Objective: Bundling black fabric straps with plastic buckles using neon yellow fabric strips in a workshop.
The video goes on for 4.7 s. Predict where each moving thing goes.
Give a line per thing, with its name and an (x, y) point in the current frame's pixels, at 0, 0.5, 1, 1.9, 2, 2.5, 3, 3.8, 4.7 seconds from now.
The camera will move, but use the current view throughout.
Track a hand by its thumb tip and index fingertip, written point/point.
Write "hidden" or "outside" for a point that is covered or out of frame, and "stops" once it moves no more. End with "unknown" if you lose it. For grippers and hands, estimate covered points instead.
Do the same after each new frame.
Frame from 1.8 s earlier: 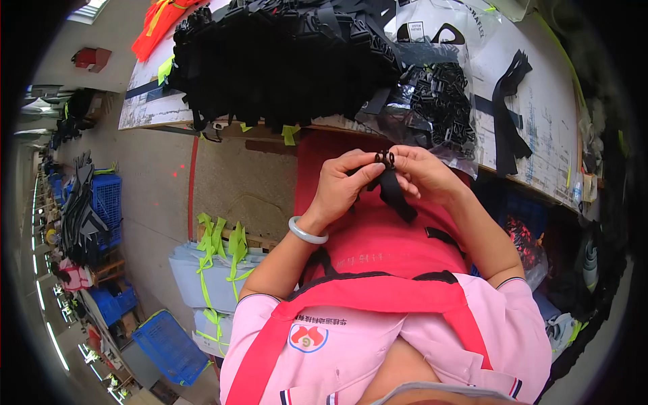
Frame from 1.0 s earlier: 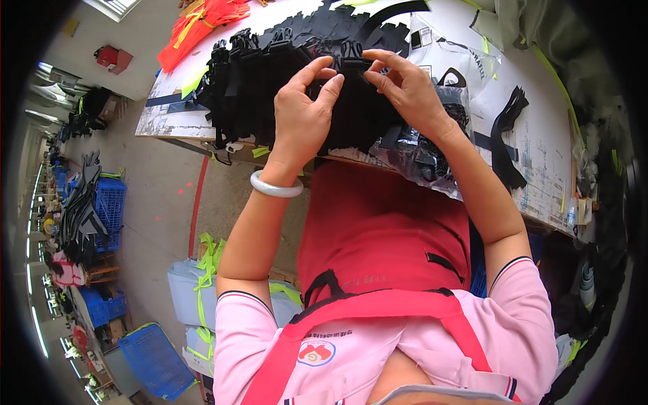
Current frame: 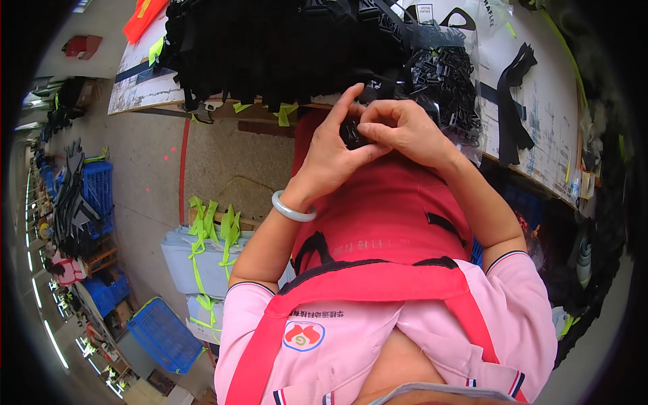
black strap with buckle: hidden hidden (389, 78) outside (317, 0) hidden hidden hidden hidden
handful of black plastic buckles: (351, 133) (365, 118) (342, 96) (337, 98) (321, 104) (345, 160) (354, 176) (365, 187) hidden
black plastic buckle: hidden hidden hidden hidden hidden hidden (381, 131) (392, 160) (353, 165)
black fabric strap: hidden hidden hidden hidden hidden hidden hidden (508, 114) (494, 140)
left hand: (384, 147)/(366, 90) (382, 116)/(381, 79) (365, 90)/(360, 84) (342, 49)/(346, 55) (319, 55)/(325, 60) (338, 117)/(361, 115) (371, 140)/(378, 139) (386, 159)/(391, 167) (345, 169)/(345, 162)
right hand: (364, 129)/(366, 132) (421, 73)/(409, 61) (424, 72)/(419, 62) outside outside (364, 145)/(352, 131) (392, 139)/(385, 143) (516, 144)/(520, 141) (538, 122)/(524, 111)

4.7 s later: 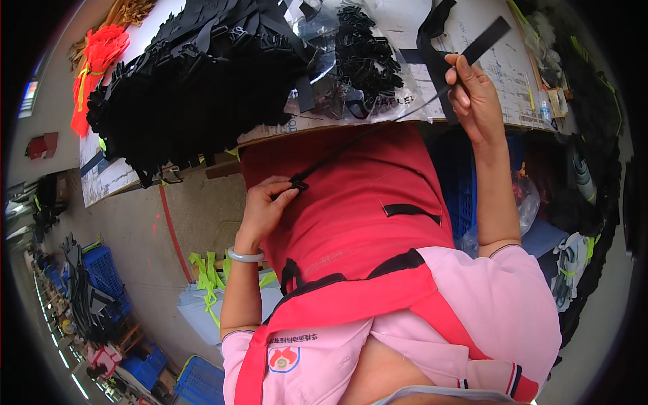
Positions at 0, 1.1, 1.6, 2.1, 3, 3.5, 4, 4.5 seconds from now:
handful of black plastic buckles: hidden (297, 204) (287, 201) hidden hidden (271, 191) (298, 210) (311, 201)
black plastic buckle: (299, 184) (300, 154) (284, 152) (290, 161) (175, 67) hidden hidden hidden
black fabric strap: (425, 103) (306, 167) (340, 187) (320, 188) (184, 47) hidden hidden hidden
black plastic buckle: hidden hidden hidden hidden hidden hidden (295, 162) (324, 171)
left hand: (293, 191)/(292, 184) (300, 157)/(311, 166) (283, 154)/(291, 160) (289, 170)/(287, 160) (169, 90)/(159, 76) (251, 142)/(267, 134) (301, 167)/(306, 159) (317, 172)/(330, 173)
right hand: (464, 62)/(446, 58) (315, 174)/(309, 165) (326, 170)/(331, 174) (301, 155)/(305, 162) (209, 60)/(203, 43) (266, 167)/(261, 162) (309, 166)/(304, 157) (467, 93)/(470, 87)

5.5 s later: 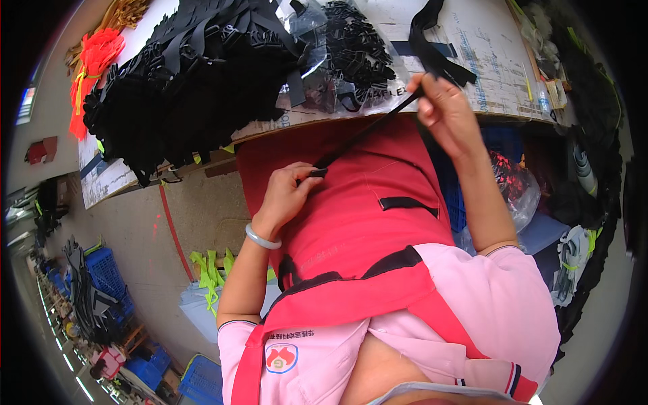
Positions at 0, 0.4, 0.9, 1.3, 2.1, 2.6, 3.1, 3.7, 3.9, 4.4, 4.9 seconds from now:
handful of black plastic buckles: (299, 192) (296, 190) (297, 191) (298, 192) (287, 196) (279, 199) (94, 213) (125, 207) (134, 205) (157, 201) (284, 194)
black plastic buckle: (318, 172) (293, 147) (306, 145) (302, 150) (283, 150) (285, 158) (76, 152) (99, 97) (100, 95) (96, 114) hidden
black fabric strap: (375, 126) (322, 175) (318, 172) (302, 167) (331, 190) (309, 192) (88, 105) (105, 86) (108, 84) (96, 103) hidden
left hand: (317, 180)/(317, 174) (299, 157)/(306, 157) (309, 162)/(308, 147) (299, 156)/(312, 161) (286, 158)/(288, 157) (284, 168)/(284, 157) (76, 171)/(80, 146) (122, 101)/(110, 90) (126, 103)/(114, 92) (128, 173)/(132, 156) (272, 168)/(289, 159)
right hand: (432, 79)/(413, 80) (329, 162)/(328, 167) (320, 150)/(319, 157) (317, 162)/(311, 151) (312, 165)/(318, 169) (293, 151)/(298, 159) unknown

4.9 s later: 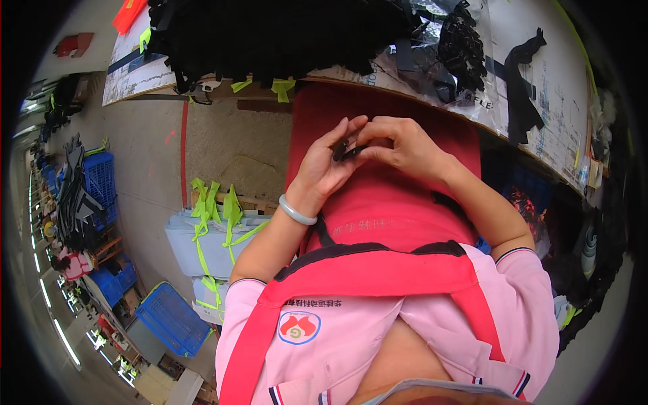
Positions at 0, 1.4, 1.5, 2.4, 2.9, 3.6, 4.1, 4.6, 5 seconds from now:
black plastic buckle: (352, 153) (431, 130) (424, 131) (385, 100) (380, 101) (382, 109) (359, 105) (355, 99) (354, 120)
black fabric strap: hidden (466, 80) (463, 81) (397, 135) (393, 134) (379, 125) (409, 156) (391, 156) (357, 163)
left hand: (340, 121)/(360, 119) (433, 133)/(438, 133) (426, 137)/(431, 137) (382, 115)/(387, 105) (378, 117)/(378, 105) (373, 112)/(377, 110) (360, 102)/(362, 110) (356, 108)/(355, 97) (344, 130)/(348, 118)
right hand: (367, 152)/(361, 141) (440, 140)/(430, 143) (440, 137)/(429, 140) (405, 125)/(396, 130) (400, 123)/(390, 127) (394, 131)/(393, 119) (405, 113)/(403, 120) (382, 115)/(381, 126) (360, 110)/(359, 122)

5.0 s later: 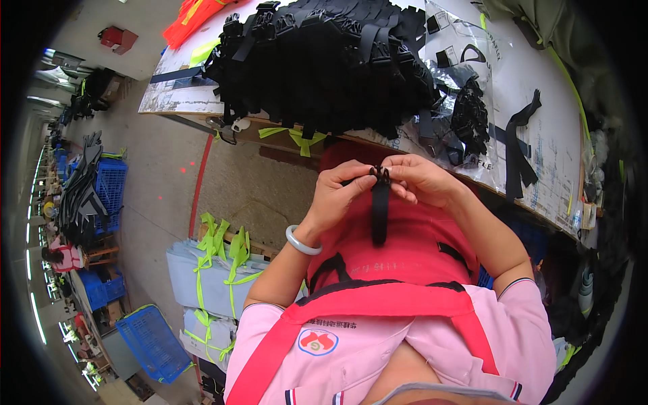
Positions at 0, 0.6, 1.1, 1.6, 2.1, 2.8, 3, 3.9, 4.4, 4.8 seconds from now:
black plastic buckle: (380, 174) (342, 32) (369, 57) hidden hidden hidden hidden hidden hidden hidden
black fabric strap: (380, 211) (360, 15) (373, 36) hidden hidden hidden hidden hidden hidden hidden
black plastic buckle: hidden hidden (343, 143) (396, 164) (405, 182) (436, 185) (411, 202) (408, 161) (394, 168) (377, 149)
black fabric strap: hidden hidden hidden hidden (514, 148) (487, 153) (476, 167) (413, 184) (417, 165) (414, 192)
left hand: (372, 181)/(376, 171) (339, 44)/(334, 38) (350, 110)/(356, 99) (395, 172)/(402, 165) (402, 186)/(406, 184) (431, 195)/(437, 191) (403, 206)/(406, 201) (399, 173)/(404, 160) (386, 164)/(386, 176) (375, 150)/(374, 168)
right hand: (387, 166)/(385, 176) (392, 29)/(389, 3) (395, 92)/(390, 72) (404, 170)/(399, 177) (521, 174)/(524, 170) (444, 194)/(439, 197) (477, 171)/(465, 172) (422, 168)/(414, 164) (432, 167)/(430, 165) (422, 153)/(420, 158)

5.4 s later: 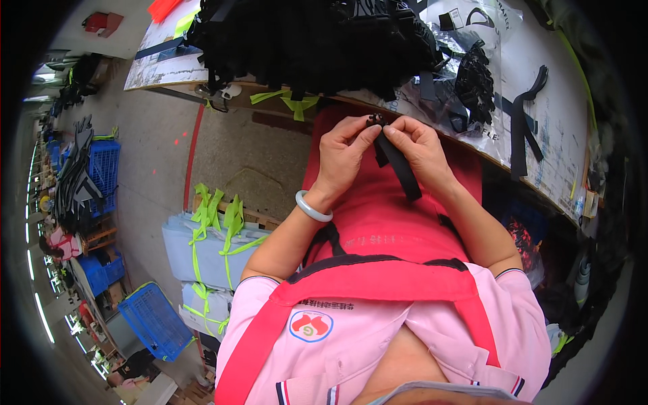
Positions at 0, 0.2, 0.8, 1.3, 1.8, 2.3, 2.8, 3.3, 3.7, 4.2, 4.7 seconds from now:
black plastic buckle: (377, 120) (378, 130) outside (430, 26) hidden hidden hidden hidden hidden hidden hidden
black fabric strap: (399, 165) (386, 176) outside (432, 4) hidden hidden hidden hidden hidden hidden hidden
handful of black plastic buckles: hidden hidden hidden hidden (464, 73) (466, 69) (437, 122) (386, 176) (385, 188) (390, 181) (449, 159)
black plastic buckle: hidden hidden hidden hidden hidden hidden hidden (422, 176) (416, 177) (416, 164) (470, 162)
black fabric strap: hidden hidden hidden (525, 124) (525, 124) (525, 124) (525, 124) (525, 124) (525, 124) (521, 118) (497, 144)
left hand: (375, 130)/(374, 120) (371, 136)/(374, 126) outside (417, 71)/(418, 58) (473, 115)/(482, 87) (483, 79)/(483, 74) (463, 127)/(463, 117) (393, 144)/(409, 156) (410, 176)/(409, 182) (412, 163)/(411, 176) (461, 170)/(459, 168)
right hand: (391, 127)/(388, 136) (386, 129)/(383, 137) outside (427, 121)/(417, 122) (421, 178)/(411, 176) (427, 172)/(417, 171) (467, 135)/(458, 144) (433, 176)/(432, 182) (453, 169)/(450, 172) (540, 149)/(542, 151) (470, 163)/(466, 164)

